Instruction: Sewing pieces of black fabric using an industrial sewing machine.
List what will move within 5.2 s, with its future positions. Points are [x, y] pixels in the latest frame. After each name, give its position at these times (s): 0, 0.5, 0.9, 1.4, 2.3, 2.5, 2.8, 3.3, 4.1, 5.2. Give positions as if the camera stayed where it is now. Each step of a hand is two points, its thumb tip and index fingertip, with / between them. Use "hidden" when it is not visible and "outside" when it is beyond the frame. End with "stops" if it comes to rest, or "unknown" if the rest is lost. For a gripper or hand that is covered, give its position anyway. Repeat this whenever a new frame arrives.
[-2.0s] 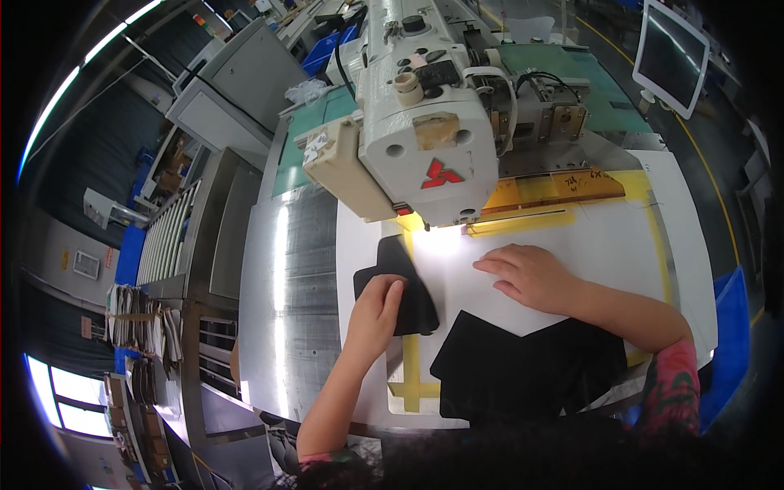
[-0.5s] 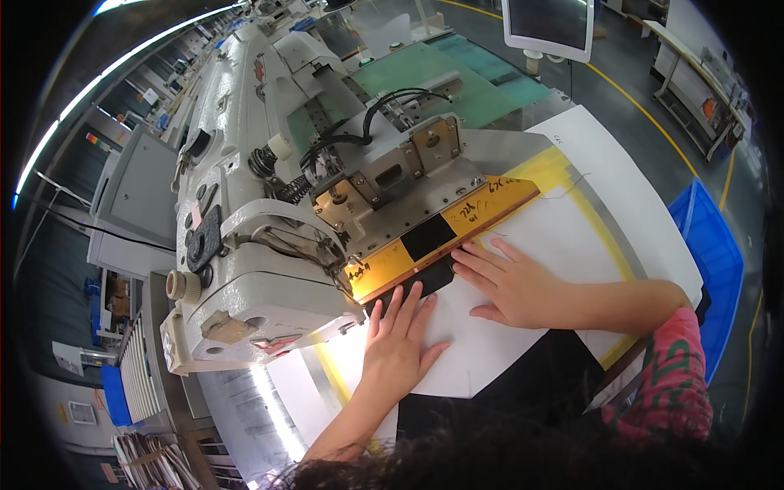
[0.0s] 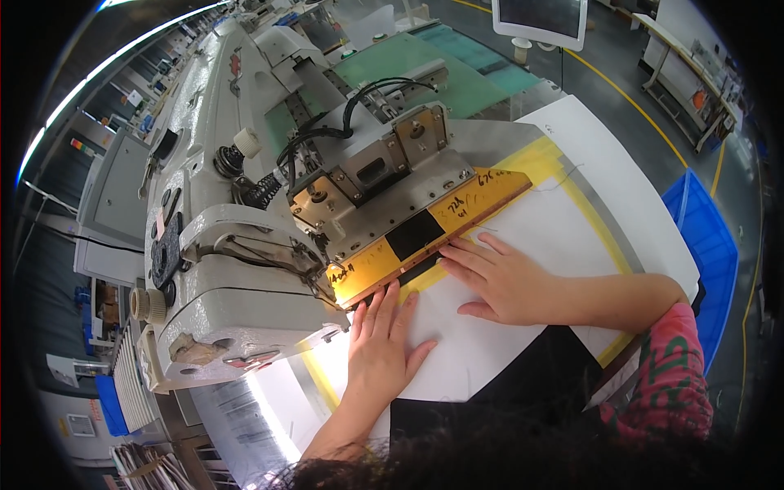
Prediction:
black fabric piece: [533, 383] [533, 383] [533, 383] [533, 383] [533, 383] [533, 383] [523, 409] [520, 341] [461, 328] [442, 318]
left hand: [433, 342]/[410, 294] [426, 342]/[406, 300] [423, 342]/[402, 302] [430, 345]/[405, 302] [426, 340]/[394, 302] [428, 359]/[405, 322] [464, 425]/[461, 401] [458, 448]/[465, 434] [442, 362]/[419, 321] [418, 347]/[393, 306]
right hand: [462, 313]/[451, 263] [458, 324]/[449, 273] [455, 321]/[449, 266] [462, 316]/[456, 262] [459, 317]/[455, 267] [477, 324]/[468, 278] [539, 377]/[532, 358] [529, 324]/[526, 310] [426, 304]/[433, 287] [419, 273]/[439, 257]

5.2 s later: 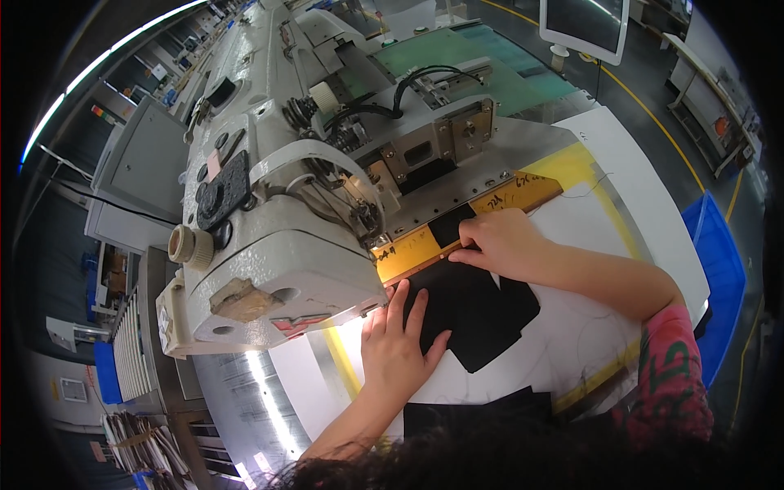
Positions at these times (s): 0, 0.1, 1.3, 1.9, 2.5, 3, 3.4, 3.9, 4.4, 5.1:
right hand: [452, 262]/[473, 248] [459, 257]/[479, 246] [490, 295]/[479, 260] [477, 309]/[466, 272] [467, 311]/[457, 268] [477, 309]/[466, 267] [478, 307]/[467, 266] [479, 307]/[465, 266] [475, 313]/[462, 271] [487, 310]/[471, 278]

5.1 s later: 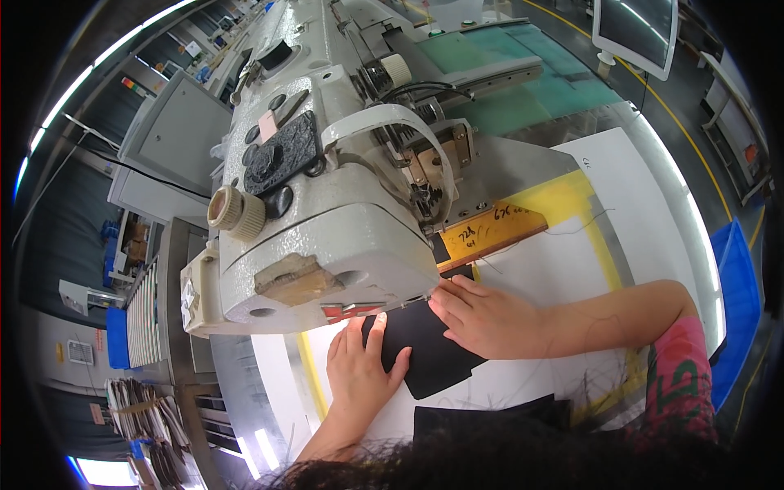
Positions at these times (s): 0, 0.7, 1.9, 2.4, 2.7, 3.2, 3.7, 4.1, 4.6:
left hand: [404, 349]/[381, 315] [455, 327]/[445, 304] [462, 328]/[454, 291] [465, 329]/[456, 292] [465, 329]/[456, 292] [463, 329]/[455, 292] [459, 339]/[453, 312] [519, 430]/[526, 402] [437, 452]/[448, 428]
right hand: [450, 336]/[439, 303] [472, 300]/[466, 292] [486, 308]/[470, 289] [484, 308]/[468, 281] [483, 308]/[468, 282] [484, 309]/[471, 287] [490, 349]/[483, 336] [455, 364]/[429, 345] [447, 371]/[429, 349]

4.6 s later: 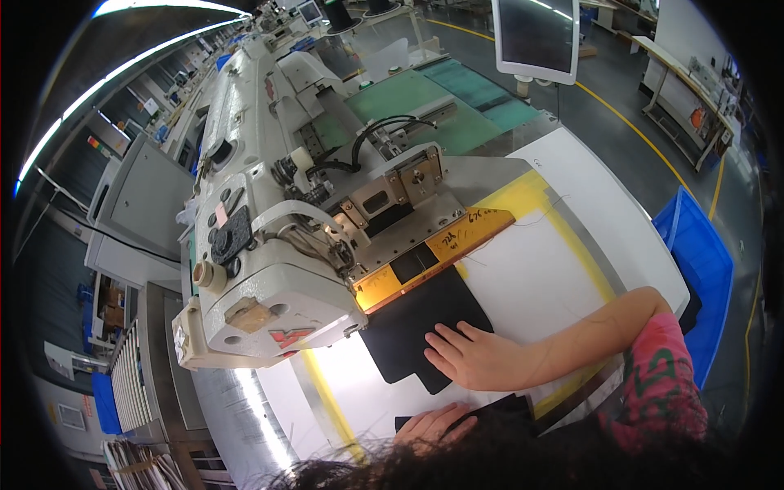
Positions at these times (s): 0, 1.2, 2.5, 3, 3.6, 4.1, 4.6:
black fabric piece: [425, 328] [667, 337] hidden hidden hidden hidden hidden
black fabric piece: hidden hidden [270, 470] [338, 399] [403, 309] [408, 294] [407, 294]
left hand: [466, 445]/[471, 417] [319, 453]/[312, 438] [253, 471]/[266, 470] [331, 363]/[328, 357] [361, 371]/[353, 354] [427, 352]/[409, 304] [427, 356]/[401, 308]
right hand: [456, 365]/[435, 348] [672, 334]/[670, 330] [423, 350]/[414, 345] [389, 372]/[360, 374] [456, 304]/[433, 286] [453, 327]/[440, 283] [453, 331]/[443, 286]

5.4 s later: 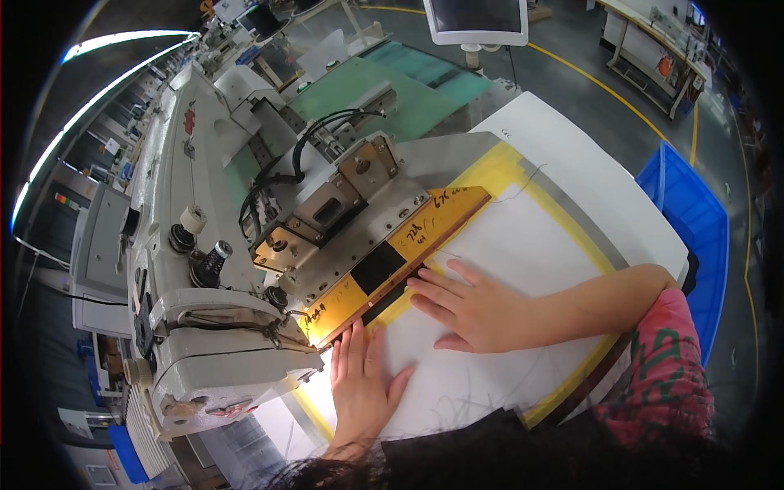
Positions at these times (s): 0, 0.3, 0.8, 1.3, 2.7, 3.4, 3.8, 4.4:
black fabric piece: [387, 300] [387, 298] [373, 308] [374, 309] [375, 313] [375, 313] hidden hidden
black fabric piece: [457, 439] [457, 439] [457, 439] [457, 439] [475, 453] [418, 363] [431, 345] [430, 344]
left hand: [410, 367]/[375, 326] [407, 369]/[372, 331] [412, 368]/[377, 330] [414, 369]/[380, 329] [434, 458]/[417, 438] [403, 387]/[386, 360] [408, 373]/[377, 340] [406, 369]/[370, 335]
right hand: [438, 344]/[418, 297] [434, 348]/[417, 298] [438, 346]/[421, 296] [438, 346]/[422, 297] [483, 416]/[462, 388] [403, 327]/[423, 313] [398, 313]/[418, 299] [391, 304]/[407, 293]

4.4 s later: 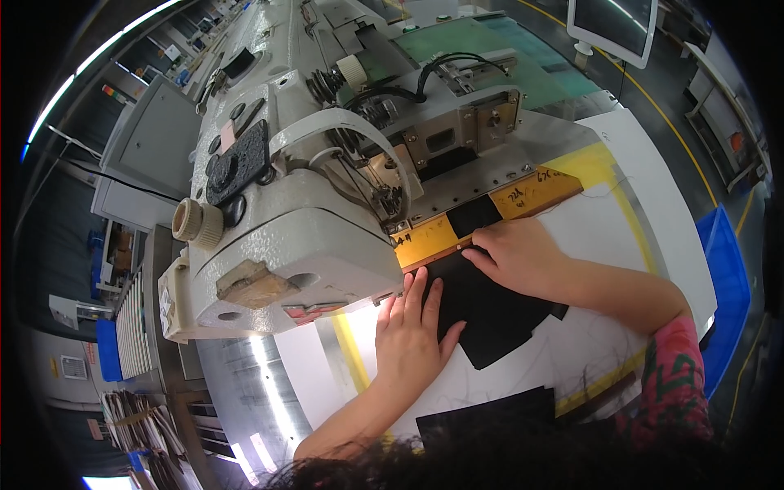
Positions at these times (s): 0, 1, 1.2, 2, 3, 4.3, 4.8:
black fabric piece: [488, 306] [477, 301] [477, 300] [474, 305] [468, 304] [466, 309] [468, 313]
left hand: [459, 325]/[438, 279] [446, 327]/[433, 282] [446, 326]/[434, 282] [461, 315]/[457, 272] [457, 330]/[435, 281] [446, 338]/[429, 289] [447, 335]/[428, 293]
right hand: [469, 253]/[486, 248] [475, 317]/[474, 268] [476, 318]/[474, 266] [479, 317]/[476, 260] [487, 314]/[486, 259] [486, 324]/[477, 265] [489, 325]/[477, 269]

